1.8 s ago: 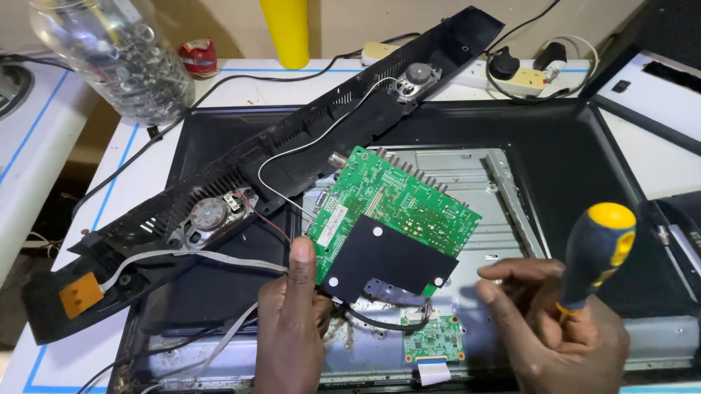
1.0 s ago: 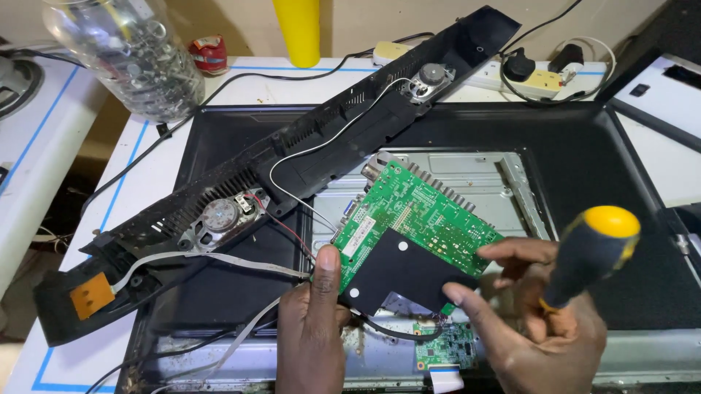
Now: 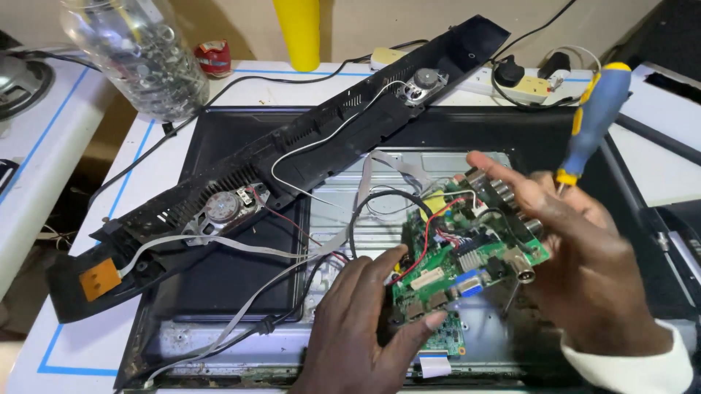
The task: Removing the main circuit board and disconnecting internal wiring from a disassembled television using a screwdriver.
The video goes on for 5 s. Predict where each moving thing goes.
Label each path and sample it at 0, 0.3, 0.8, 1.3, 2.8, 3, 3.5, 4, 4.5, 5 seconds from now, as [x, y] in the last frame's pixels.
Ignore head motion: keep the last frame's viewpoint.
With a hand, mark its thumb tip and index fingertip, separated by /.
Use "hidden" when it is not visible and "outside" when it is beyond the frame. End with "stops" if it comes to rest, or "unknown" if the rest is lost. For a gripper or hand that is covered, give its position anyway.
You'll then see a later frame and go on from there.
green main circuit board: [466, 250] [461, 187] [466, 185] [464, 170] [466, 167] [470, 169] [475, 170] [483, 173] stops
blue and yellow screwdriver: [567, 175] [553, 100] [555, 100] [555, 101] [571, 104] [571, 106] [574, 108] [590, 111] [590, 116] [583, 113]
left hand: [437, 313]/[407, 247] [456, 284]/[418, 211] [444, 189]/[458, 169] [456, 180]/[427, 170] [441, 196]/[401, 197] [443, 197]/[401, 199] [443, 197]/[413, 200] [446, 198]/[424, 203] [446, 199]/[430, 207] [446, 193]/[443, 200]
right hand: [522, 191]/[551, 225] [510, 175]/[555, 146] [501, 156]/[547, 139] [490, 140]/[541, 140] [520, 118]/[557, 138] [519, 118]/[559, 142] [526, 115]/[566, 144] [543, 109]/[555, 149] [546, 111]/[551, 149] [540, 106]/[553, 148]

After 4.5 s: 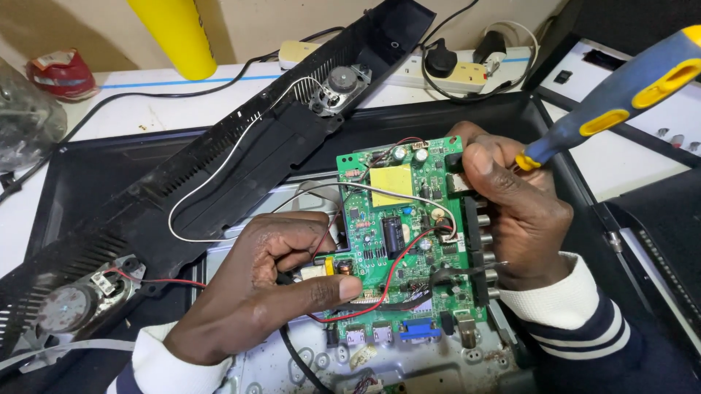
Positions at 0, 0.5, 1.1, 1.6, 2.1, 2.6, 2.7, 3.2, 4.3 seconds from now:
green main circuit board: [402, 241] [401, 240] [396, 232] [365, 208] [362, 208] [369, 210] [368, 208] [371, 208] [378, 239]
blue and yellow screwdriver: [532, 158] [523, 156] [517, 147] [549, 168] [548, 207] [553, 199] [560, 194] [562, 192] [556, 222]
left hand: [359, 281]/[341, 291] [354, 277]/[355, 281] [357, 272]/[316, 284] [336, 254]/[286, 274] [332, 259]/[294, 276] [334, 260]/[290, 272] [337, 259]/[288, 273] [325, 245]/[288, 280] [319, 241]/[276, 283]
right hand: [474, 153]/[486, 200] [465, 147]/[489, 200] [453, 137]/[483, 186] [443, 206]/[508, 216] [450, 226]/[508, 254] [454, 246]/[509, 245] [452, 243]/[509, 242] [447, 238]/[508, 242] [452, 254]/[518, 287]

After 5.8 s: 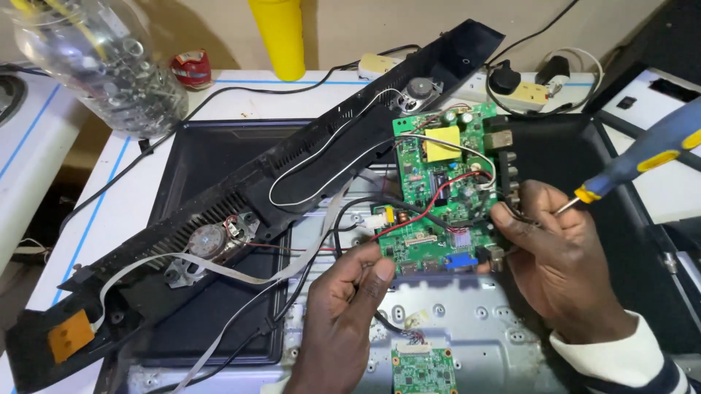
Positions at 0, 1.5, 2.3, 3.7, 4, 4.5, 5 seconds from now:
green main circuit board: [444, 192] [444, 196] [445, 206] [448, 221] [447, 219] [460, 243] [476, 325]
blue and yellow screwdriver: [592, 192] [592, 190] [595, 190] [593, 192] [595, 194] [595, 203] [609, 320]
left hand: [387, 269]/[395, 254] [394, 271]/[405, 272] [342, 259]/[358, 242] [374, 263]/[384, 277] [373, 264]/[387, 269] [396, 270]/[388, 285] [404, 289]/[398, 313]
right hand: [497, 211]/[546, 238] [501, 206]/[543, 236] [503, 209]/[547, 236] [501, 213]/[545, 239] [503, 213]/[549, 240] [508, 224]/[541, 259] [549, 330]/[585, 350]

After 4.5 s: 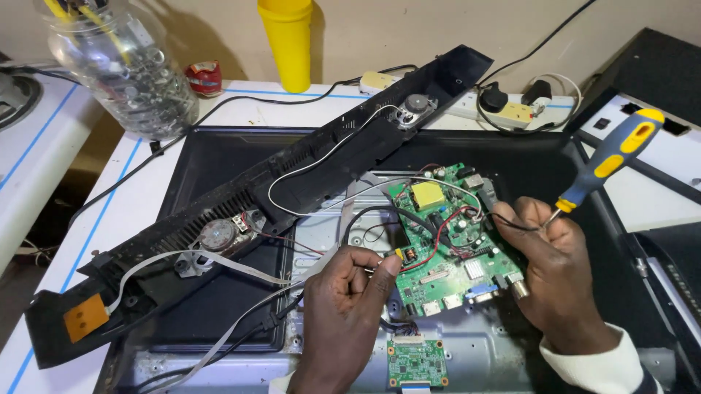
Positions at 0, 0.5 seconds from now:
green main circuit board: [451, 239] [466, 313]
blue and yellow screwdriver: [568, 202] [583, 309]
left hand: [394, 261]/[386, 276] [401, 277]/[395, 301]
right hand: [494, 222]/[523, 253] [531, 320]/[563, 337]

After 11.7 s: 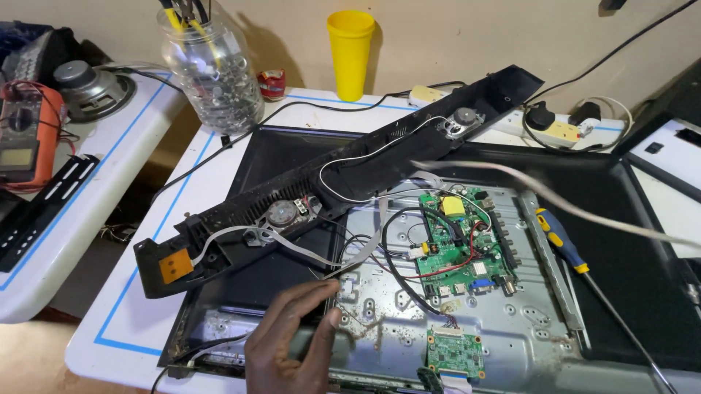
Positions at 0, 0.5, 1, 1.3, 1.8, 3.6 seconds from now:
white ribbon cable with small green board: hidden hidden [662, 375] [596, 259] [550, 267] hidden
left hand: [338, 310]/[337, 284] [432, 350]/[436, 343] [452, 369]/[455, 357] [440, 319]/[441, 312] [426, 317]/[425, 293] [382, 332]/[378, 304]

